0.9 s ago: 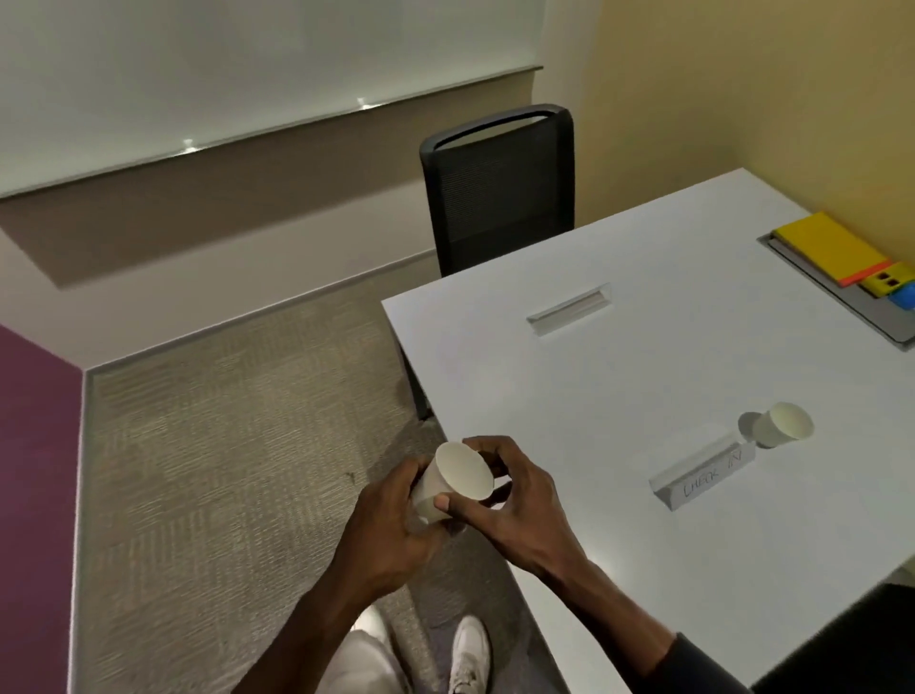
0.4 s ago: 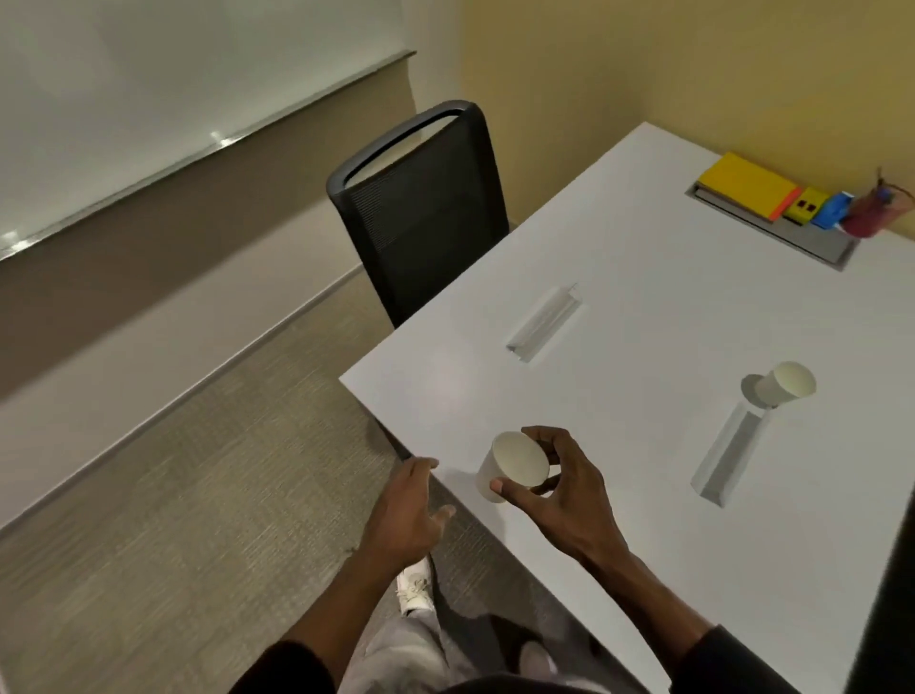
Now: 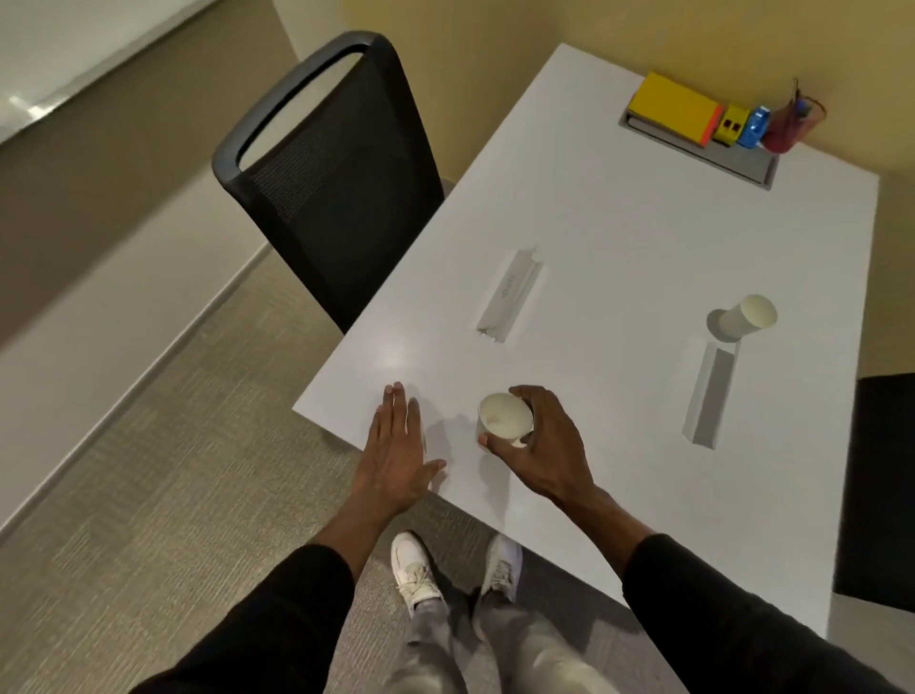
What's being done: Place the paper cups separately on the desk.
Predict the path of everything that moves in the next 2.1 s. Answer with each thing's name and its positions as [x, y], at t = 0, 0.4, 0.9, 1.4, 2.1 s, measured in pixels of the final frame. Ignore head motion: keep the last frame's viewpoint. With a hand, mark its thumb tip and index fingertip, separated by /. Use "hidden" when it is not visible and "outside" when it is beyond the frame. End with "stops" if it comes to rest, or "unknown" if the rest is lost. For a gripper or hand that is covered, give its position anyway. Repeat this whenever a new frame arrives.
white paper cup: [505, 421] [489, 363] [476, 347] stops
left hand: [448, 457]/[410, 393] [461, 472]/[416, 400] stops
right hand: [479, 436]/[515, 390] [467, 377]/[503, 340] [458, 362]/[491, 328] [453, 365]/[487, 330] [452, 370]/[492, 330]

